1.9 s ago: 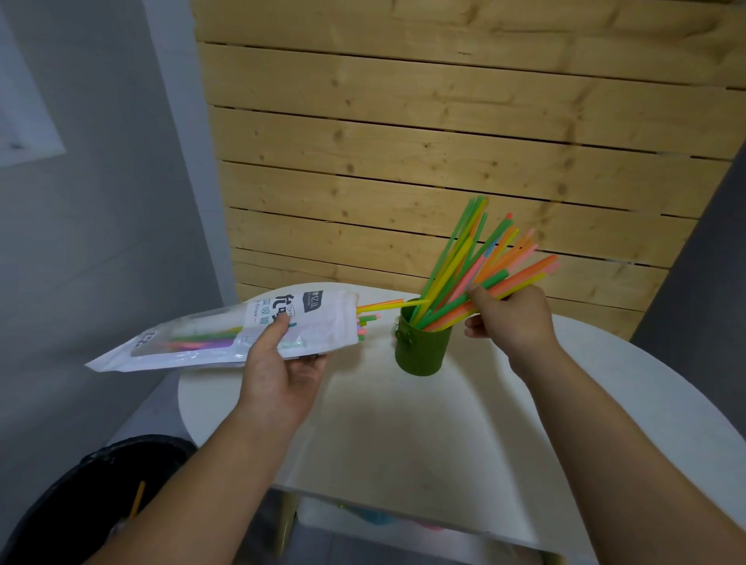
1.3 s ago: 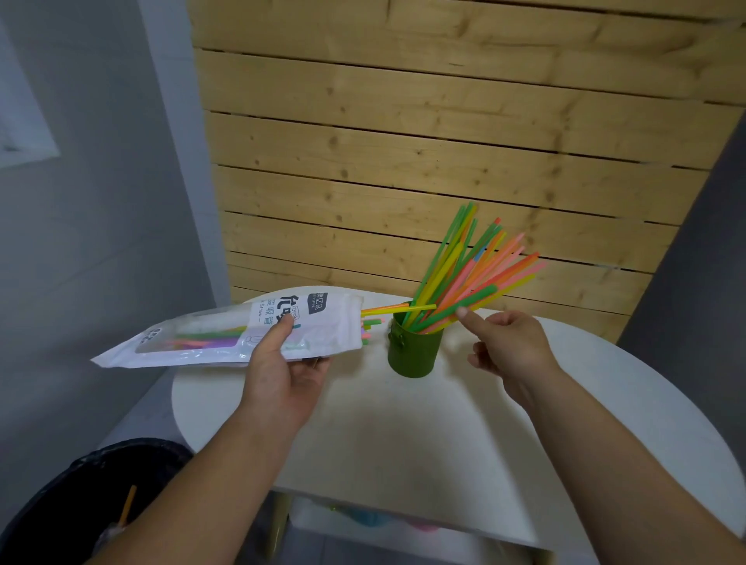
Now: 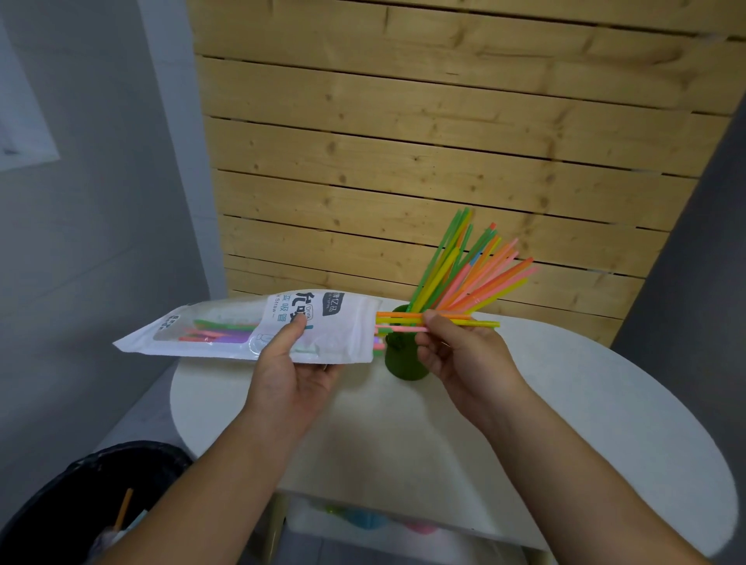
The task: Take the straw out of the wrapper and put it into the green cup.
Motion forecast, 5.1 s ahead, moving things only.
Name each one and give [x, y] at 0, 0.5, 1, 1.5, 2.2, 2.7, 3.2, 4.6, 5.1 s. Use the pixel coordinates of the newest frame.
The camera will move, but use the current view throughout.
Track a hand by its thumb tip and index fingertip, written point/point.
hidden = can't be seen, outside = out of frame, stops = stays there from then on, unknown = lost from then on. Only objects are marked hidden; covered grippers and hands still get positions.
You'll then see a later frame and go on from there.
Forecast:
white plastic straw wrapper: [259, 327] [262, 325] [258, 330] [241, 340] [250, 338] [256, 336] [255, 336] [266, 332] [271, 326]
bunch of orange, pink, yellow and green straws: [399, 322] [406, 325] [427, 312] [519, 315] [518, 310] [496, 286] [486, 285] [459, 297] [459, 297]
single yellow straw: hidden hidden hidden hidden hidden hidden hidden [476, 333] [493, 314]
left hand: [315, 313]/[313, 301] [315, 309]/[314, 299] [313, 315]/[308, 305] [300, 318]/[296, 309] [308, 319]/[303, 310] [312, 318]/[307, 305] [313, 320]/[309, 307] [324, 316]/[321, 305] [331, 313]/[324, 299]
right hand: [422, 315]/[417, 320] [412, 306]/[395, 314] [439, 297]/[421, 302] [544, 294]/[521, 309] [531, 288]/[515, 303] [515, 256]/[494, 273] [497, 266]/[482, 281] [446, 328]/[450, 342] [468, 309]/[472, 321]

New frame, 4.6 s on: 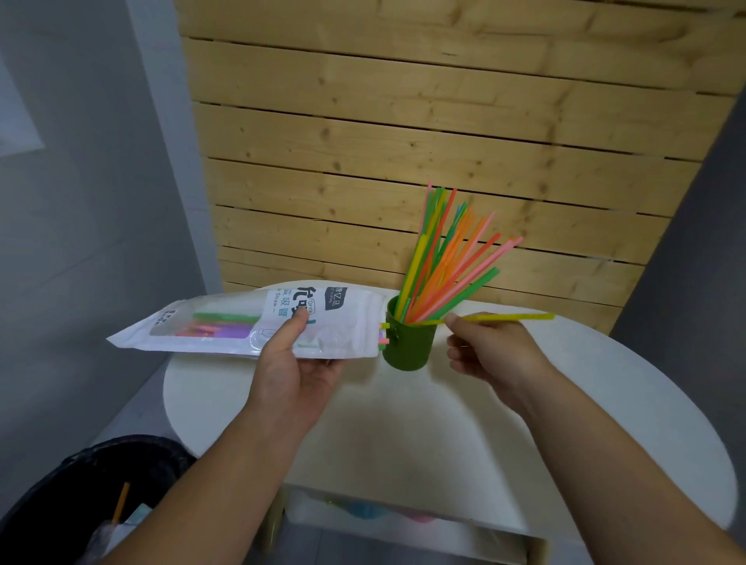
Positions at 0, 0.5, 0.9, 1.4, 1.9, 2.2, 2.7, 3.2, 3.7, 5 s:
white plastic straw wrapper: [259, 323] [264, 316] [267, 314] [275, 253] [257, 309] [263, 312] [260, 317] [271, 322] [268, 326] [250, 334]
single yellow straw: [476, 319] [493, 300] [498, 314] stops
bunch of green, yellow and orange straws: hidden hidden [290, 313] [298, 269] [326, 317] [327, 318] [364, 314] [379, 312] [416, 305] [501, 290]
pair of thick purple straws: hidden hidden hidden [293, 284] [322, 333] [325, 335] [316, 336] [325, 339] [323, 339] [310, 343]
left hand: [319, 306]/[315, 294] [325, 303]/[319, 288] [330, 302]/[328, 288] [358, 296]/[352, 269] [326, 304]/[321, 286] [328, 308]/[324, 291] [324, 308]/[316, 293] [331, 313]/[329, 298] [328, 313]/[321, 300] [316, 319]/[308, 307]
right hand: [444, 317]/[449, 331] [466, 297]/[471, 310] [436, 310]/[417, 331] [416, 316]/[394, 315] [408, 312]/[404, 327] [412, 326]/[407, 330] [431, 312]/[432, 311] [416, 292]/[395, 313] [460, 282]/[437, 298] [539, 257]/[517, 289]

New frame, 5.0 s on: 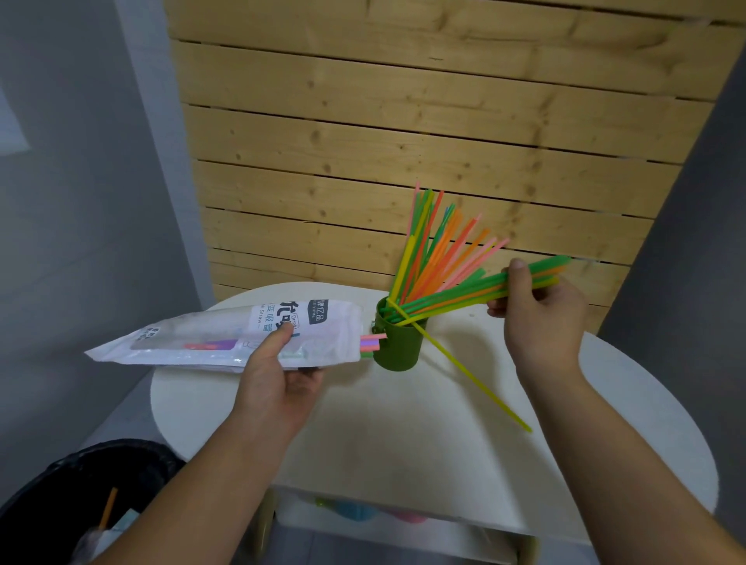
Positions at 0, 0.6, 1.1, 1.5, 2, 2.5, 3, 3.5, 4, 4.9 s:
single yellow straw: [459, 366] [459, 366] [459, 366] [459, 366] [445, 379] [489, 342] [505, 300] [471, 288] [454, 289] hidden
bunch of green, yellow and orange straws: [484, 290] [454, 284] [453, 291] stops
bunch of red, pink and green straws: hidden hidden hidden hidden hidden hidden hidden hidden [283, 347] [302, 338]
left hand: [303, 320]/[295, 308] [303, 322]/[296, 311] [308, 323]/[301, 309] [306, 324]/[300, 310] [308, 322]/[302, 306] [309, 319]/[303, 306] [299, 318]/[290, 303] [295, 322]/[287, 306] [300, 322]/[293, 308] [306, 317]/[306, 296]
right hand: [521, 257]/[501, 289] [475, 250]/[467, 280] [449, 269]/[452, 298] [422, 288]/[443, 294] [411, 353]/[431, 345] [474, 312]/[480, 329] [505, 291]/[496, 297] [462, 280]/[463, 301] [446, 307]/[443, 308] [399, 344]/[394, 346]

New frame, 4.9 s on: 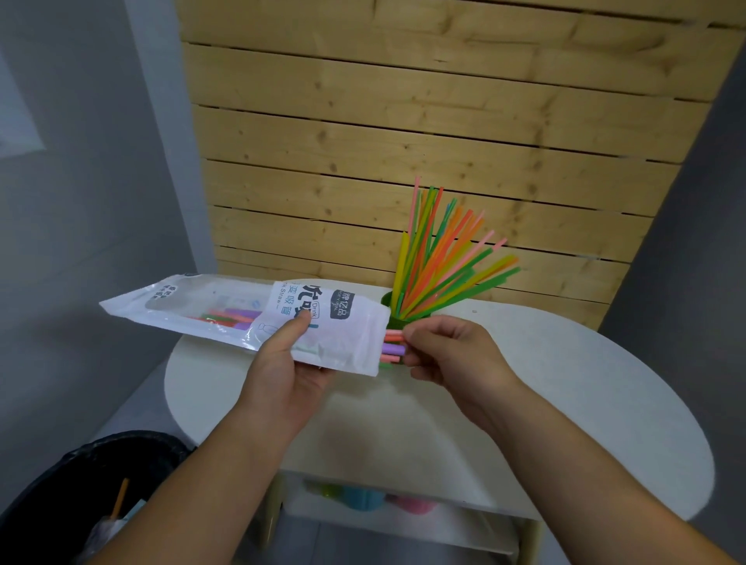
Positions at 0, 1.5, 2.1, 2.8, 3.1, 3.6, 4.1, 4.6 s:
white plastic straw wrapper: [256, 317] [230, 333] [236, 332] [249, 331] [248, 328] [250, 313] [251, 308] [243, 308]
bunch of red, pink and green straws: [315, 328] [482, 290] [477, 288] [444, 285] stops
pair of thick purple straws: [321, 338] [289, 336] [295, 338] [305, 341] [305, 336] [311, 329] [314, 325] [335, 329]
left hand: [318, 309]/[317, 290] [288, 314]/[284, 303] [299, 316]/[292, 305] [307, 318]/[300, 305] [306, 313]/[301, 299] [317, 305]/[312, 288] [317, 305]/[310, 287] [311, 306]/[301, 286]
right hand: [407, 336]/[402, 337] [535, 271]/[516, 282] [493, 263]/[482, 281] [444, 271]/[442, 284] [423, 295]/[446, 297] [384, 334]/[376, 337] [381, 337]/[372, 336] [392, 335]/[386, 336]

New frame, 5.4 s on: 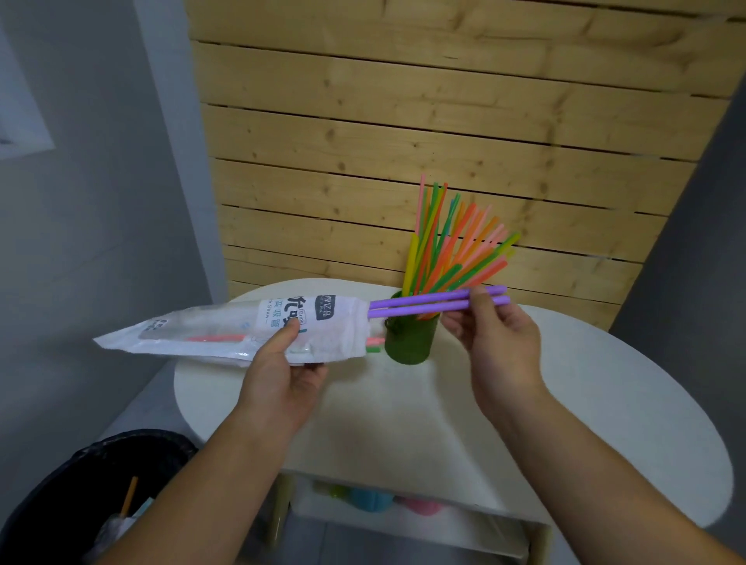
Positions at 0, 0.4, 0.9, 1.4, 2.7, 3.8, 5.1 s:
pair of thick purple straws: [431, 303] [487, 288] [450, 298] [443, 296] stops
bunch of two pink straws and one green: [291, 341] [294, 343] [289, 342] [294, 341] [335, 328] [466, 303] [465, 294]
left hand: [309, 316]/[302, 304] [310, 319]/[298, 306] [313, 318]/[301, 304] [317, 314]/[306, 299] [317, 306]/[308, 288] [300, 315]/[292, 304] [322, 315]/[317, 296]
right hand: [478, 289]/[462, 294] [528, 275]/[517, 281] [465, 278]/[459, 293] [442, 318]/[467, 319] [409, 328]/[400, 339] [507, 292]/[494, 300] [465, 282]/[465, 299]

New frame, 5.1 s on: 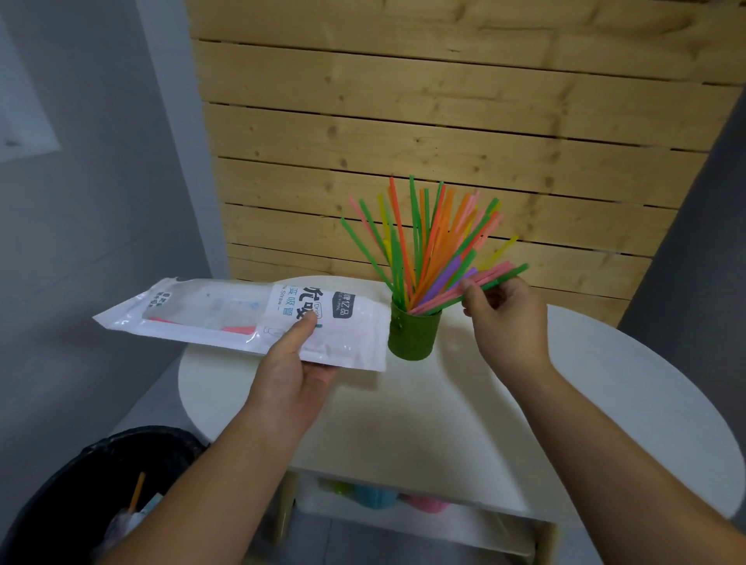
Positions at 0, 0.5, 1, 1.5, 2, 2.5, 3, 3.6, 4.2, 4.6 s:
white plastic straw wrapper: [253, 318] [251, 305] [275, 255] [227, 270] [244, 299] [259, 312] [234, 329] [230, 330] [248, 329] [257, 325]
bunch of pink and blue straws: [239, 330] [235, 317] [278, 299] [304, 333] [360, 330] [390, 326] [472, 302] [486, 310] [485, 298] [466, 290]
left hand: [323, 312]/[317, 293] [330, 313]/[320, 291] [350, 329]/[344, 297] [309, 302]/[303, 275] [307, 306]/[296, 284] [314, 310]/[308, 291] [297, 317]/[287, 302] [293, 315]/[282, 303] [312, 319]/[299, 305] [316, 320]/[307, 301]
right hand: [467, 279]/[467, 295] [454, 321]/[462, 345] [401, 344]/[355, 340] [373, 359]/[366, 360] [405, 330]/[403, 326] [416, 313]/[401, 312] [506, 292]/[495, 296] [516, 301]/[506, 302] [490, 292]/[483, 286] [450, 292]/[452, 300]

